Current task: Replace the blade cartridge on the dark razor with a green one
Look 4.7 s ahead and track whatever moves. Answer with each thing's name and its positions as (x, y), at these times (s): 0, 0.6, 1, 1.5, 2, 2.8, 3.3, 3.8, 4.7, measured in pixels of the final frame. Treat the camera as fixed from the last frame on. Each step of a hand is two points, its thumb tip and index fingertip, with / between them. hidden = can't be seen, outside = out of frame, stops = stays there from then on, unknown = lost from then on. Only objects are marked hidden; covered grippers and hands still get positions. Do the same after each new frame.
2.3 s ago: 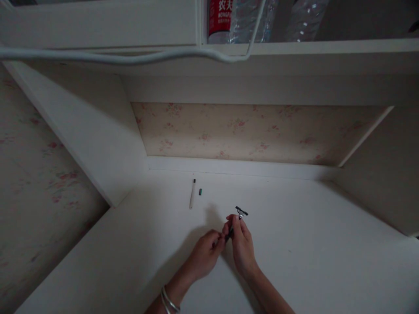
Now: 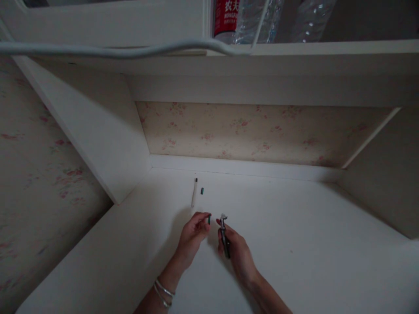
dark razor handle: (225, 238) (232, 202) (233, 199) (231, 200) stops
green blade cartridge: (209, 219) (212, 225) (213, 225) (211, 224) (217, 230) (221, 234) (219, 232) (210, 221) (207, 215)
white toothbrush: (194, 193) (194, 193) (194, 193) (194, 193) (194, 193) (194, 193) (194, 193) (194, 193) (195, 212)
left hand: (209, 224)/(211, 215) (216, 232)/(209, 220) (216, 232)/(210, 220) (215, 232)/(208, 219) (219, 238)/(214, 223) (215, 229)/(219, 226) (214, 230)/(216, 232) (204, 220)/(206, 218) (199, 217)/(202, 214)
right hand: (226, 228)/(217, 232) (231, 204)/(231, 205) (230, 198)/(233, 201) (231, 198)/(231, 198) (220, 223)/(219, 232) (221, 227)/(224, 237) (221, 219)/(222, 232) (199, 210)/(198, 205) (210, 233)/(203, 231)

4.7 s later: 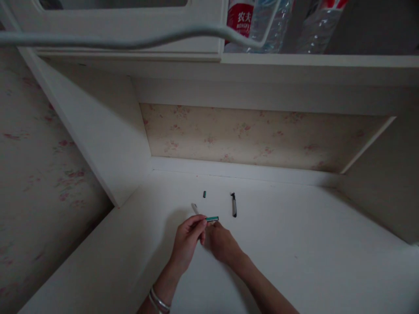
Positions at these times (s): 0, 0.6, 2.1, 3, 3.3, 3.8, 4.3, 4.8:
white toothbrush: (199, 215) (237, 226) (214, 235) (212, 236) (216, 233) (219, 232) (213, 236) (221, 232)
right hand: (214, 238)/(207, 236) (232, 248)/(229, 245) (217, 245)/(215, 260) (215, 246)/(213, 261) (219, 243)/(216, 260) (221, 241)/(219, 257) (215, 246)/(216, 264) (222, 241)/(219, 256)

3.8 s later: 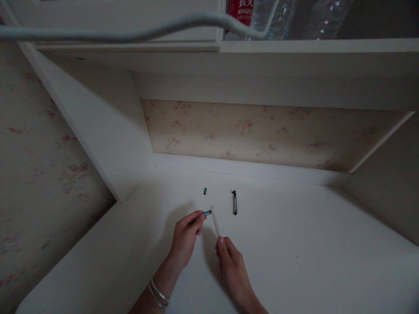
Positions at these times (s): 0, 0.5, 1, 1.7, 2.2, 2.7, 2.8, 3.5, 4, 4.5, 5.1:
white toothbrush: (217, 229) (210, 233) (218, 228) (212, 232) (214, 231) (218, 228) (217, 229) (218, 229) (209, 232) (217, 229) (210, 233)

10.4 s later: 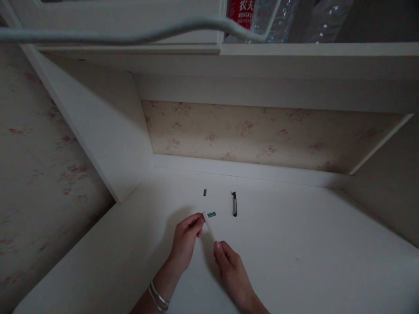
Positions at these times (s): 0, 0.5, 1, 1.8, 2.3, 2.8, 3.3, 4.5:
green blade cartridge: (210, 215) (211, 215) (210, 214) (210, 216) (213, 216) (215, 218) (216, 219) (247, 222)
white toothbrush: (211, 234) (213, 232) (215, 231) (227, 229) (283, 214) (303, 219) (304, 220) (309, 222)
left hand: (204, 218)/(206, 215) (204, 218)/(206, 215) (204, 218)/(207, 216) (205, 218)/(206, 215) (205, 219)/(205, 215) (206, 220)/(207, 217) (207, 220)/(208, 217) (219, 228)/(223, 229)
right hand: (218, 240)/(218, 257) (219, 241)/(219, 258) (219, 240)/(218, 257) (228, 238)/(222, 248) (289, 223)/(285, 216) (302, 224)/(299, 217) (309, 225)/(303, 219) (252, 226)/(247, 223)

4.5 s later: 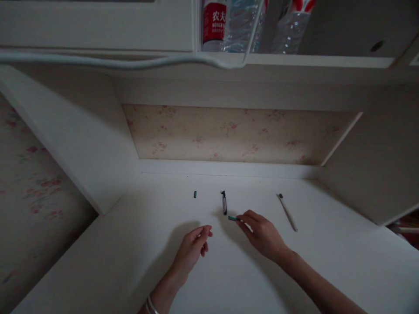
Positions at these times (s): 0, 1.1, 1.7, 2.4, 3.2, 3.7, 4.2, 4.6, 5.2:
dark razor handle: (225, 203) (225, 203) (225, 202) (230, 209) (220, 238) (218, 243) (217, 244) stops
green blade cartridge: (233, 219) (296, 209) stops
green blade cartridge: (195, 194) (195, 194) (195, 194) (194, 195) (198, 214) (205, 220) (207, 223) (207, 225) (206, 226)
left hand: (209, 227)/(213, 228) (214, 233)/(217, 238) (194, 199)/(198, 191) (193, 197)/(196, 193) (192, 218)/(194, 211) (200, 225)/(202, 216) (204, 228)/(206, 218) (203, 231)/(206, 219) (202, 234)/(206, 222)
right hand: (240, 221)/(235, 220) (295, 205)/(296, 208) (225, 198)/(229, 198) (229, 200)/(222, 203) (218, 223)/(210, 230) (217, 230)/(214, 244) (214, 230)/(213, 245) stops

